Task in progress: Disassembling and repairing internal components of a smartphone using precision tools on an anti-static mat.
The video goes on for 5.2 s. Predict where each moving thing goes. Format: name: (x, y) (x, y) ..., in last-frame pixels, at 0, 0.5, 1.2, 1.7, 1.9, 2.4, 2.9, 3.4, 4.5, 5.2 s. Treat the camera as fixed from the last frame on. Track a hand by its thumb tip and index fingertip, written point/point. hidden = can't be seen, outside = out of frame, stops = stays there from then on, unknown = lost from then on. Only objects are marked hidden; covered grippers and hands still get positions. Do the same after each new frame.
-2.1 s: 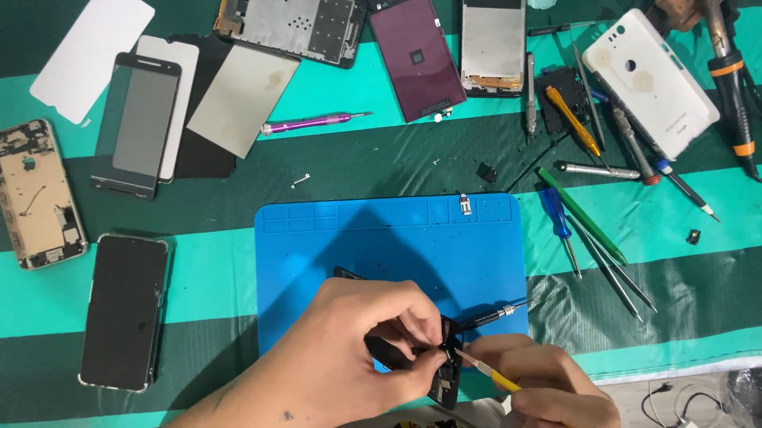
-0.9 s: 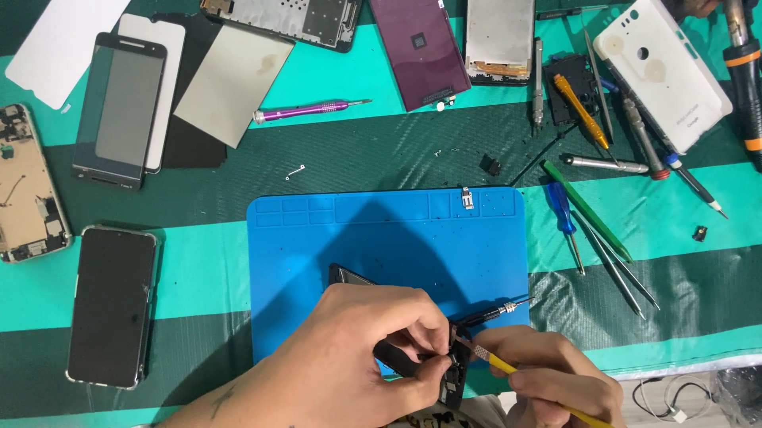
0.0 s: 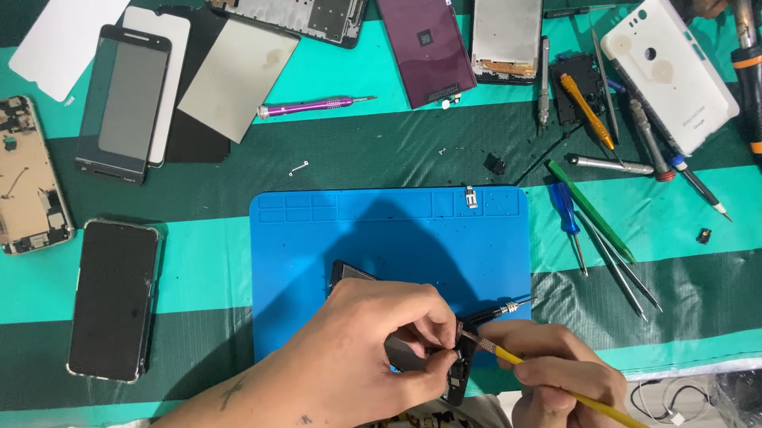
black phone screen assembly: (407, 336) (406, 331) (404, 331) (405, 327) (403, 324) (400, 321) (401, 322) (405, 329) stops
yellow-handled precision knife: (550, 380) (529, 382) (563, 367) (521, 383) (532, 381) (542, 373) (557, 362) (571, 382) (574, 345) (575, 355)
left hand: (454, 358)/(446, 352) (454, 351)/(443, 346) (450, 348)/(439, 346) (448, 343)/(443, 337) (448, 334)/(436, 333) (444, 331)/(438, 333) (442, 334)/(437, 333) (446, 343)/(433, 342) stops
right hand: (556, 372)/(523, 370) (529, 373)/(511, 366) (554, 353)/(521, 352) (498, 369)/(486, 353) (510, 379)/(504, 360) (531, 371)/(508, 353) (549, 351)/(517, 349) (560, 365)/(523, 362) (557, 343)/(523, 352) (554, 347)/(519, 345)

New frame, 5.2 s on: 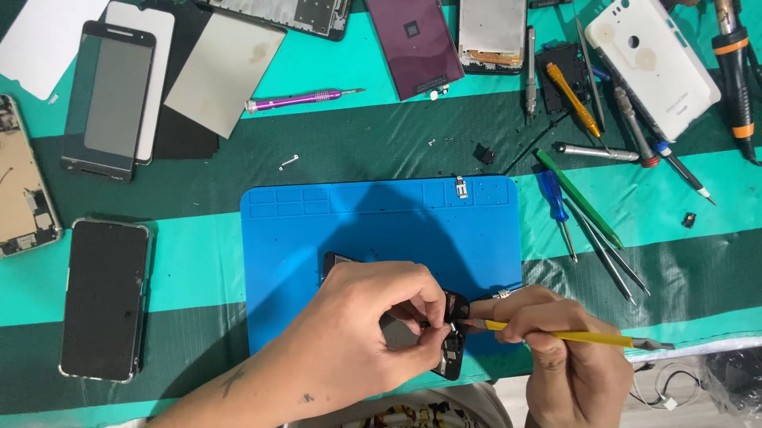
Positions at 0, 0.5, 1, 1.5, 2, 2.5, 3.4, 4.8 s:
black phone screen assembly: (400, 319) (399, 319) (401, 318) (400, 317) (398, 312) (393, 300) (401, 296) (407, 281)
yellow-handled precision knife: (564, 334) (556, 326) (550, 318) (552, 319) (591, 322) (534, 313) (539, 308) (579, 301)
left hand: (443, 330)/(431, 330) (440, 332)/(428, 331) (438, 332)/(432, 332) (438, 321)/(416, 326) (440, 305)/(414, 309) (443, 291)/(414, 289) (433, 297)/(416, 290) (442, 279)/(408, 311)
right hand: (544, 327)/(510, 328) (543, 322)/(509, 328) (540, 316)/(503, 322) (541, 321)/(506, 320) (582, 323)/(544, 315) (474, 324)/(506, 316) (484, 307)/(511, 316) (570, 295)/(554, 303)

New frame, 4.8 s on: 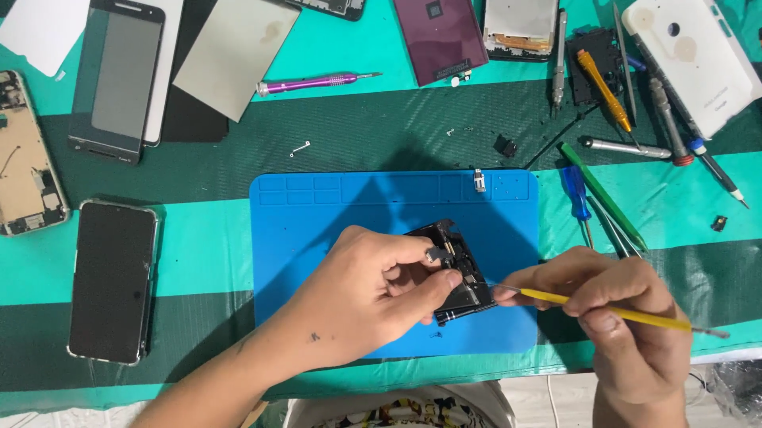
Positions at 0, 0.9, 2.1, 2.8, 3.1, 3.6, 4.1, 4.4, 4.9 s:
yellow-handled precision knife: (602, 309) (584, 286) (574, 264) (565, 258) (560, 256) (555, 254) (553, 251) (560, 249) (562, 249)
left hand: (456, 279)/(419, 311) (457, 276)/(422, 303) (465, 279)/(430, 306) (465, 284)/(421, 308) (466, 285)/(419, 310) (466, 286)/(421, 310) (463, 283)/(418, 308) (462, 280)/(415, 305) (458, 274)/(405, 300)
right hand: (594, 303)/(575, 309) (557, 286)/(532, 285) (547, 269)/(533, 279) (540, 262)/(533, 284) (540, 255)/(528, 288) (535, 256)/(526, 286) (535, 251)/(525, 281) (545, 255)/(530, 276) (550, 252)/(533, 265)

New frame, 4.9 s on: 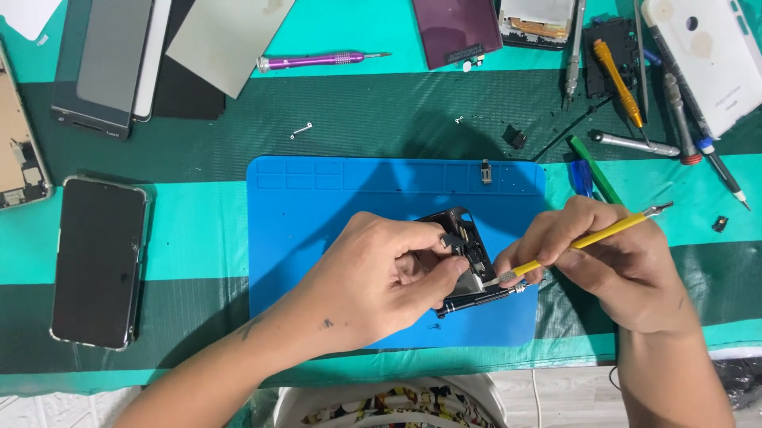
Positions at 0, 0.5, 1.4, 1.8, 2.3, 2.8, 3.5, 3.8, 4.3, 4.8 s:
black phone screen assembly: (423, 266) (421, 258) (427, 249) (426, 250) (425, 248) (421, 248) (418, 259) stops
yellow-handled precision knife: (575, 245) (584, 246) (578, 225) (580, 225) (581, 225) (577, 225) (591, 212) (592, 211) (586, 211) (582, 211)
left hand: (467, 267)/(412, 292) (460, 255)/(416, 280) (447, 287)/(429, 237) (458, 282)/(442, 168) (456, 280)/(444, 182) (454, 279)/(444, 194) (438, 235)/(449, 218) (443, 235)/(450, 220) (444, 237)/(450, 218) (444, 234)/(448, 213)
right hand: (562, 247)/(544, 261) (570, 250)/(550, 254) (566, 231)/(550, 236) (569, 230)/(557, 233) (567, 230)/(564, 229) (557, 236)/(559, 228) (557, 224)/(579, 213) (558, 225)/(584, 214) (551, 224)/(575, 216) (541, 230)/(567, 217)

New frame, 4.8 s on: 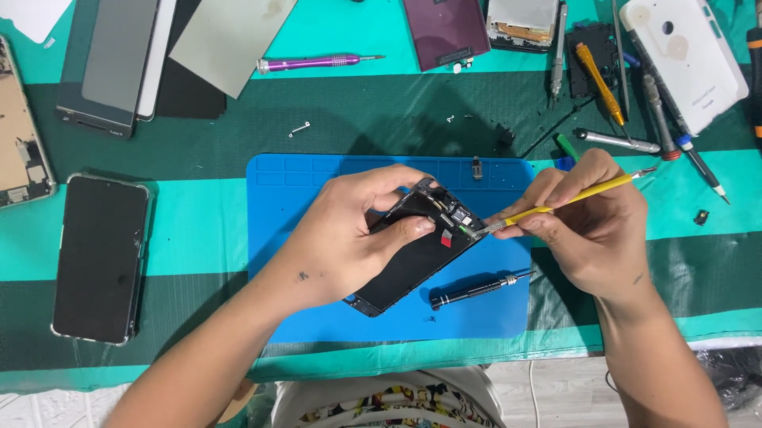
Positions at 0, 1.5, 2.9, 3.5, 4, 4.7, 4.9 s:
black phone screen assembly: (408, 252) (440, 257) (436, 241) (439, 250) (421, 248) stops
yellow-handled precision knife: (564, 200) (598, 193) (607, 205) (623, 205) (680, 170) (643, 165) (631, 168)
left hand: (435, 221)/(438, 203) (449, 218)/(470, 189) (433, 210)/(449, 175) (440, 226)/(454, 183) (432, 206)/(439, 164) (422, 199)/(428, 161) (422, 205)/(427, 166)
right hand: (527, 219)/(551, 206) (576, 206)/(600, 186) (576, 210)/(602, 198) (588, 212)/(620, 202) (656, 175)/(668, 165) (634, 157)/(594, 155) (636, 160)/(593, 155)

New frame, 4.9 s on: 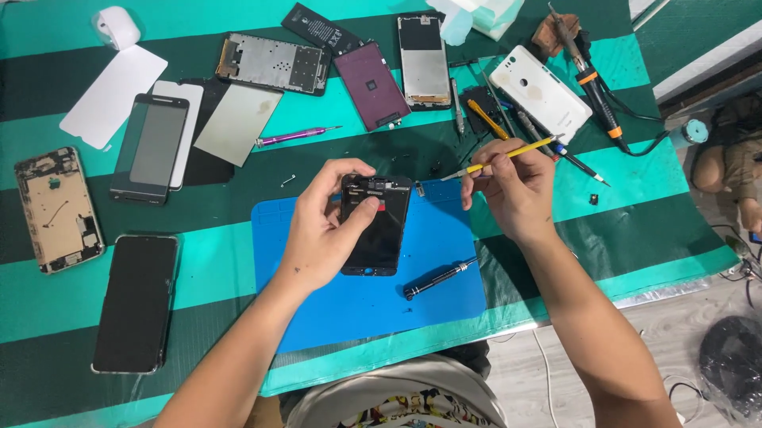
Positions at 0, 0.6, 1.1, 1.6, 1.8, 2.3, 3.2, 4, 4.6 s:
yellow-handled precision knife: (500, 158) (504, 141) (492, 166) (459, 193) (451, 199) (444, 202) (435, 210) stops
left hand: (372, 199)/(370, 173) (367, 205)/(373, 177) (368, 196)/(376, 180) (360, 186)/(370, 163) (366, 188)/(372, 160) (361, 186)/(371, 164) stops
right hand: (499, 152)/(478, 156) (500, 140)/(492, 136) (489, 169)/(476, 161) (456, 201)/(437, 193) (448, 206)/(432, 198) (441, 206)/(424, 203) (430, 212)/(413, 209) stops

